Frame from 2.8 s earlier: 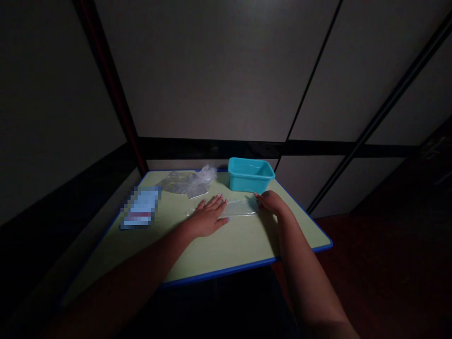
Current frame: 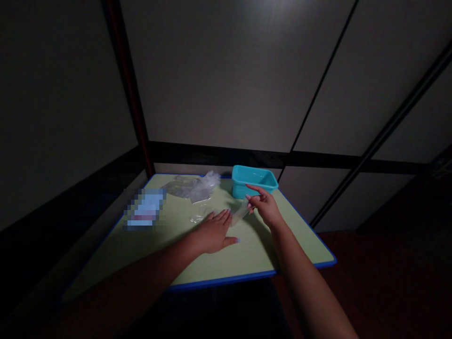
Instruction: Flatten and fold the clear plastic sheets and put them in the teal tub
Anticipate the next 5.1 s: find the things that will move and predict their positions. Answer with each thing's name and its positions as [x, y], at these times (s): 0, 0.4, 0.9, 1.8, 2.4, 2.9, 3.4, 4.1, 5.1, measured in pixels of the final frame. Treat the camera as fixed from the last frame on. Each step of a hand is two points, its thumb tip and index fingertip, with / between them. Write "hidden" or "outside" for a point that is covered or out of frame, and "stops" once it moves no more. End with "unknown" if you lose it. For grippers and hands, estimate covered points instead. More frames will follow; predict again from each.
flat clear plastic sheet: [233, 216] [235, 218] [231, 216] [230, 214] [233, 213] [232, 212] [229, 213] [229, 213] [227, 207]
left hand: [238, 240]/[234, 217] [242, 244]/[235, 217] [240, 237]/[233, 216] [241, 234]/[230, 213] [241, 234]/[234, 214] [240, 232]/[231, 212] [241, 235]/[232, 214] [245, 245]/[233, 213] [241, 231]/[236, 206]

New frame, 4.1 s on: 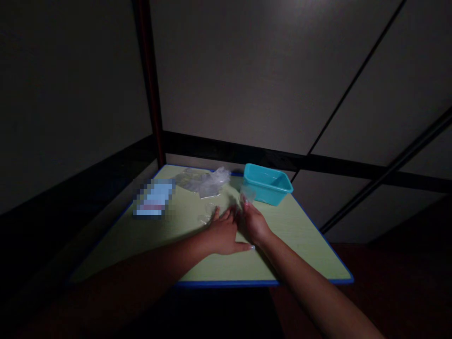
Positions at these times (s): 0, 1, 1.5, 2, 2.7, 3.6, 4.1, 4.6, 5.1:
flat clear plastic sheet: [238, 213] [237, 206] [239, 213] [243, 211] [240, 216] [239, 209] [222, 212] stops
left hand: [253, 248]/[241, 212] [248, 232]/[245, 206] [242, 227]/[238, 206] [241, 237]/[244, 210] [239, 211]/[238, 218] [243, 230]/[242, 230] [220, 180]/[221, 205] [226, 198]/[220, 204] [220, 201]/[215, 207]
right hand: [244, 200]/[237, 201] [238, 205]/[230, 198] [244, 199]/[237, 197] [259, 194]/[255, 191] [249, 199]/[243, 195] [242, 204]/[236, 200] [233, 212]/[231, 196] [230, 217]/[225, 198] [233, 221]/[230, 198]

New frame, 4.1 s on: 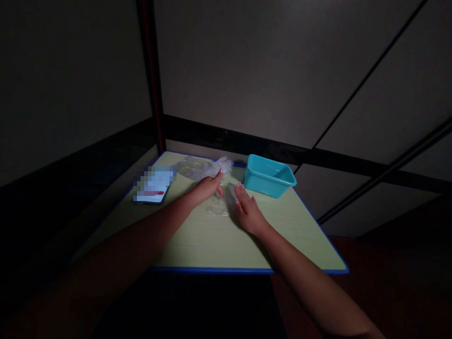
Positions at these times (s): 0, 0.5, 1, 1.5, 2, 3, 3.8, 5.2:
left hand: [223, 170]/[223, 195] [228, 188]/[222, 194] [222, 190]/[217, 196] [216, 194]/[212, 196] [215, 196]/[211, 197] [215, 196]/[212, 197] [218, 192]/[219, 177] [216, 193]/[218, 180]
right hand: [235, 202]/[234, 186] [231, 207]/[228, 188] [234, 211]/[233, 189] [234, 213]/[228, 193] [232, 214]/[225, 196] unknown

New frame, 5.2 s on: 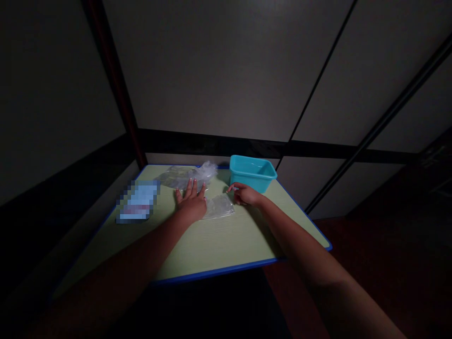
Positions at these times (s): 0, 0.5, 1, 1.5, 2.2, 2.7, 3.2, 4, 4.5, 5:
flat clear plastic sheet: [218, 206] [218, 208] [218, 209] [218, 207] [218, 208] [218, 209] [218, 209] [208, 210] [217, 210] [216, 209]
right hand: [233, 189]/[228, 191] [223, 185]/[223, 199] [220, 188]/[229, 199] [218, 196]/[230, 199] [234, 203]/[230, 199] [233, 198]/[231, 201] [228, 192]/[228, 193] [203, 219]/[207, 200] [213, 221]/[220, 198] [219, 224]/[219, 203]

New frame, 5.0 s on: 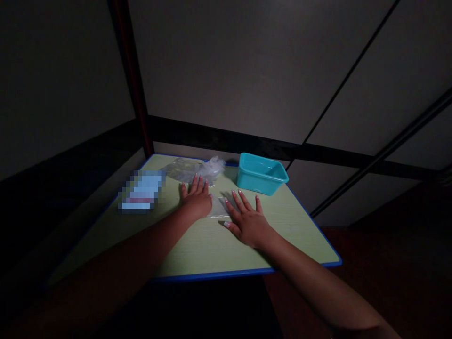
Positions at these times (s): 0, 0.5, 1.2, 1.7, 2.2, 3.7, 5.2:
flat clear plastic sheet: [221, 207] [221, 206] [221, 207] [222, 206] [222, 206] [232, 206] [232, 206]
right hand: [224, 224]/[224, 201] [225, 230]/[226, 210] [240, 230]/[235, 214] [239, 228]/[236, 211] [239, 228]/[237, 212] [239, 226]/[237, 214] unknown

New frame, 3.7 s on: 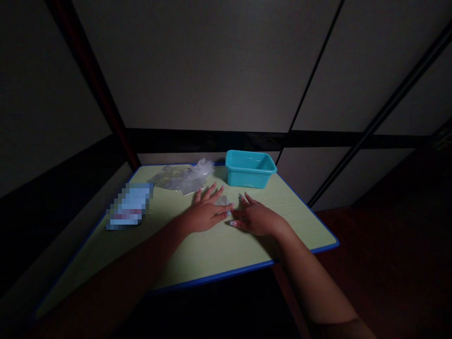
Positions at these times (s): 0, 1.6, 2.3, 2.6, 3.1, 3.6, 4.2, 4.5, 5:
left hand: [227, 214]/[233, 207] [226, 203]/[231, 200] [226, 202]/[229, 195] [221, 199]/[225, 192] unknown

